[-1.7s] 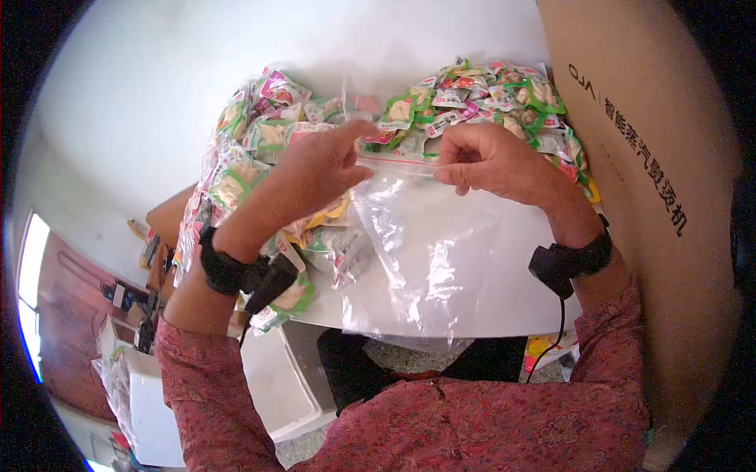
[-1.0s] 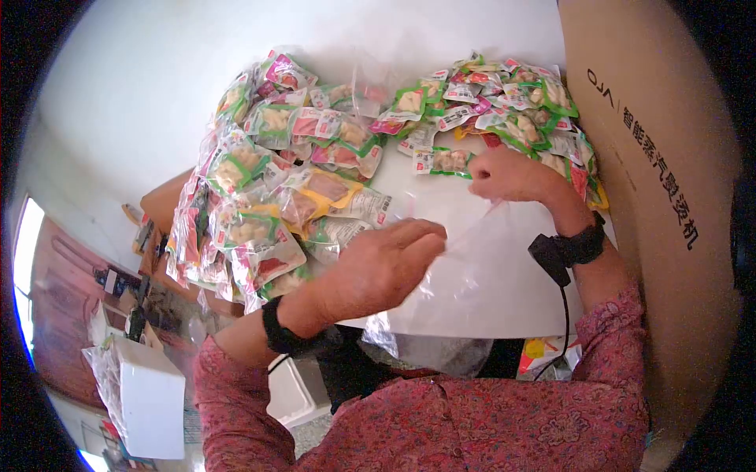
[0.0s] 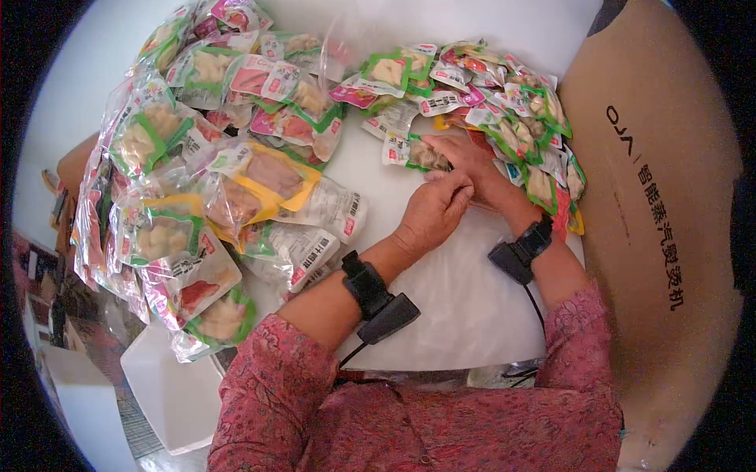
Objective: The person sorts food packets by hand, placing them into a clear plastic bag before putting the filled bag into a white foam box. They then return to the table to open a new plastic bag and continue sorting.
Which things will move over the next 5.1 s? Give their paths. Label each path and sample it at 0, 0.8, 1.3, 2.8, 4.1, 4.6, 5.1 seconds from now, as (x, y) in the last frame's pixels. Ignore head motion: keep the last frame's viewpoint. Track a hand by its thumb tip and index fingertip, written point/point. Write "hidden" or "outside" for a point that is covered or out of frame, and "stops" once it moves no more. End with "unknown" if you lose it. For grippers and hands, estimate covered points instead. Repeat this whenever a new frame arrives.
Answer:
clear zip plastic bag: (455, 283) (458, 300) (459, 303) (459, 303) (462, 308) stops
small green snack packet: (416, 152) (471, 191) (475, 188) (472, 191) (482, 215) stops
left hand: (469, 191)/(466, 185) (455, 171)/(462, 172) (450, 166)/(458, 177) (443, 163)/(458, 175) (478, 207)/(484, 190) (467, 183)/(476, 200) (468, 187)/(478, 199)
right hand: (436, 177)/(429, 136) (483, 208)/(480, 179) (491, 197)/(487, 179) (490, 200)/(484, 181) (510, 185)/(509, 176) (507, 186)/(497, 185) (511, 185)/(498, 186)

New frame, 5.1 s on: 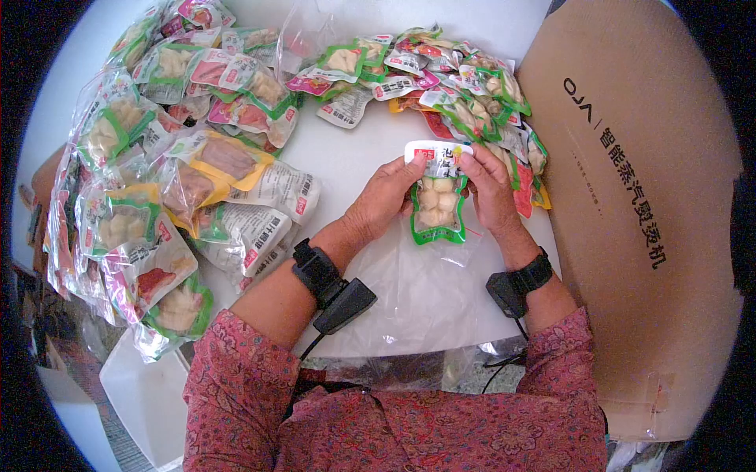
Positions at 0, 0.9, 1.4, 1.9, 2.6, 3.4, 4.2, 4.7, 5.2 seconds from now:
clear zip plastic bag: (425, 289) (425, 276) (430, 272) (431, 276) (427, 283) (424, 296) (419, 302) (419, 308) (419, 309)
small green snack packet: (438, 192) (431, 220) (433, 195) (425, 260) (422, 262) (428, 271) (425, 272) (427, 279) (426, 279)
large green chicken wing packet: (503, 160) (503, 160) (503, 160) (507, 158) (482, 142) (428, 152) (431, 176) (436, 183) (435, 183)
left hand: (421, 159)/(433, 173) (429, 171)/(427, 163) (432, 171)/(431, 165) (425, 174)/(420, 171) (429, 183)/(431, 185) (416, 153)/(419, 154) (428, 171)/(432, 171) stops
right hand: (465, 154)/(453, 158) (467, 170)/(451, 171) (473, 155)/(456, 157) (498, 143)/(504, 131) (512, 136)/(505, 134) (443, 183)/(428, 173) (446, 178)/(436, 168) (448, 172)/(444, 157) (447, 171)/(443, 159)

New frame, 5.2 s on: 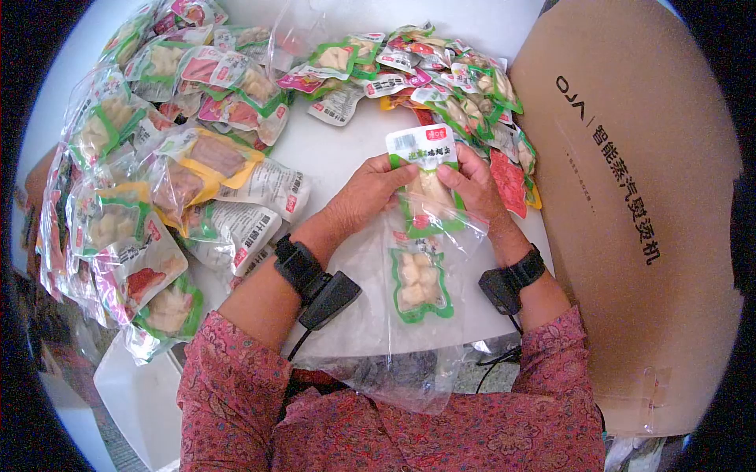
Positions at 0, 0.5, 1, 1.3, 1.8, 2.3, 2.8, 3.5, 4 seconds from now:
clear zip plastic bag: (411, 307) (410, 307) (412, 307) (411, 307) (411, 307) (412, 303) (410, 300) (414, 298) (415, 291)
large green chicken wing packet: (426, 181) (427, 181) (427, 181) (427, 181) (429, 180) (448, 159) (457, 150) (446, 152) (451, 154)
left hand: (416, 167)/(423, 174) (416, 160)/(420, 171) (413, 174)/(419, 173) (408, 183)/(420, 171) (410, 183)/(421, 172) (432, 188)/(441, 178) (421, 168)/(412, 152) (422, 172)/(421, 163) (430, 171)/(423, 147)
right hand: (438, 168)/(434, 156) (439, 170)/(434, 157) (439, 170)/(435, 158) (442, 169)/(436, 156) (443, 168)/(436, 156) (465, 149)/(460, 140) (481, 141)/(476, 128) (471, 145)/(464, 127) (474, 144)/(478, 126)

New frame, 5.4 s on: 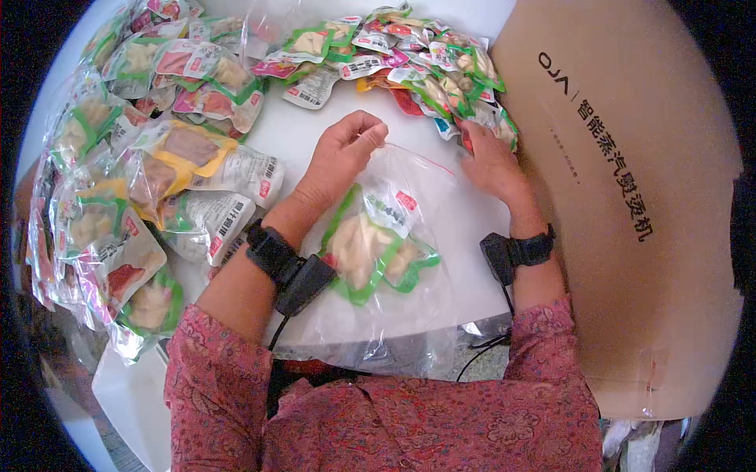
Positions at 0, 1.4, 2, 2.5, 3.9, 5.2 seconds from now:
clear zip plastic bag: (390, 254) (382, 267) stops
red and white snack packet: (469, 142) (395, 118) (383, 112) (385, 112) (388, 113) (381, 110)
right hand: (468, 157)/(469, 123) (443, 124)/(431, 112) (429, 130)/(415, 120) (427, 130)/(414, 121) (436, 124)/(422, 117) (418, 139)/(408, 122)

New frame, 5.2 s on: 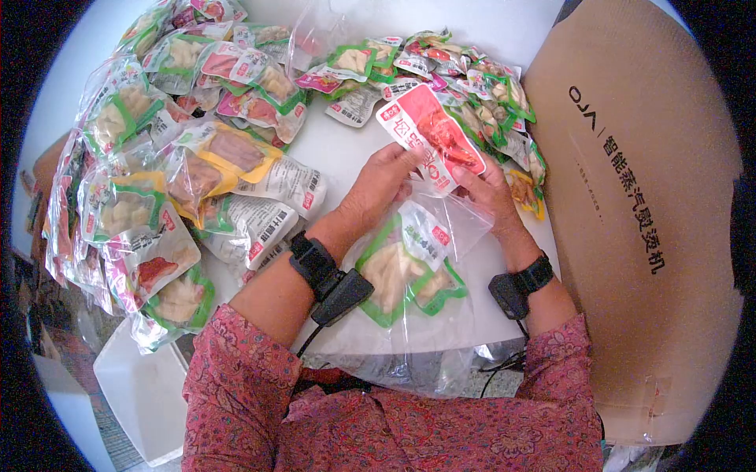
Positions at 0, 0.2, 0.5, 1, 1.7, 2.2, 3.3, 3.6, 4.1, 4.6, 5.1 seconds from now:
large green chicken wing packet: (399, 264) (399, 264) (400, 264) (399, 264) (399, 265) (399, 265) (400, 262) (397, 265) (398, 286) (385, 315) (397, 313)
red and white snack packet: (431, 139) (432, 138) (429, 137) (430, 136) (434, 137) (434, 129) (441, 147) (478, 150) (431, 212) (389, 253) (396, 251)
yellow chicken wing packet: (523, 191) (523, 191) (523, 191) (523, 191) (523, 191) (523, 191) (523, 191) (523, 191) (523, 191) (522, 177) (510, 170)
left hand: (422, 150)/(426, 163) (435, 168)/(434, 168) (432, 167)/(433, 168) (429, 168)/(431, 165) (427, 167)/(431, 168) (431, 175)/(436, 172) (424, 148)/(424, 157) (431, 188)/(424, 193) (434, 170)/(428, 172) (418, 168)/(411, 175) (423, 152)/(428, 156)
right hand: (456, 167)/(447, 149) (454, 170)/(448, 152) (458, 167)/(449, 153) (457, 167)/(445, 154) (460, 163)/(449, 153) (460, 163)/(451, 154) (474, 155)/(468, 132) (515, 140)/(515, 122) (444, 198)/(423, 187) (503, 159)/(506, 152) (494, 181)/(502, 167)

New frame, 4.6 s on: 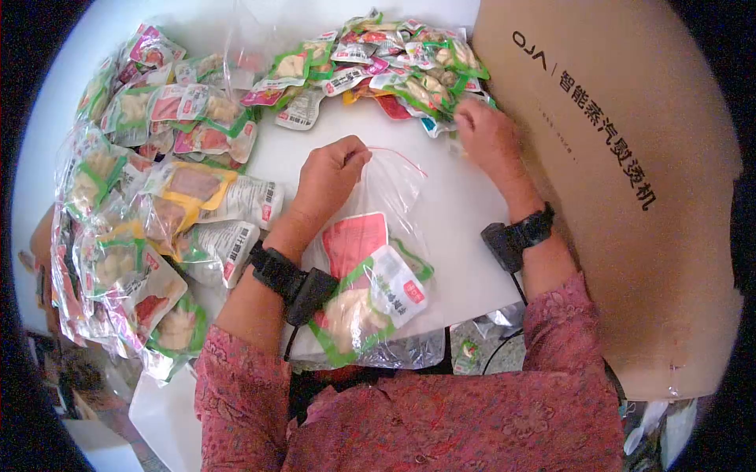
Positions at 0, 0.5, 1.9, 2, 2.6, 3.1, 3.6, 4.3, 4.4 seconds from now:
clear zip plastic bag: (376, 260) (379, 258) (385, 281) (384, 281) (385, 278) (383, 276) (383, 276) (385, 283) (385, 283)
small green snack packet: (410, 262) (413, 256) (424, 266) (423, 266) (425, 265) stops
large green chicken wing packet: (366, 306) (372, 302) (379, 322) stops
red and white snack packet: (357, 244) (358, 241) (372, 262) stops
yellow chicken wing packet: (470, 137) (460, 132) (408, 175) (407, 175) (398, 164) (405, 160) (406, 161) (415, 139) (415, 139)
left hand: (366, 154)/(361, 163) (360, 138)/(369, 140) (395, 166)/(401, 160) (394, 166)/(402, 160) (372, 146)/(385, 153) (375, 146)/(380, 153) (370, 143)/(380, 149) (392, 184)/(400, 163) (391, 186)/(400, 162)
right hand: (454, 123)/(457, 115) (452, 147)/(459, 131) (420, 123)/(408, 128) (420, 122)/(406, 129) (422, 121)/(406, 130) (426, 120)/(413, 124) (427, 119)/(415, 126) (447, 107)/(434, 107) (446, 107)/(434, 106)

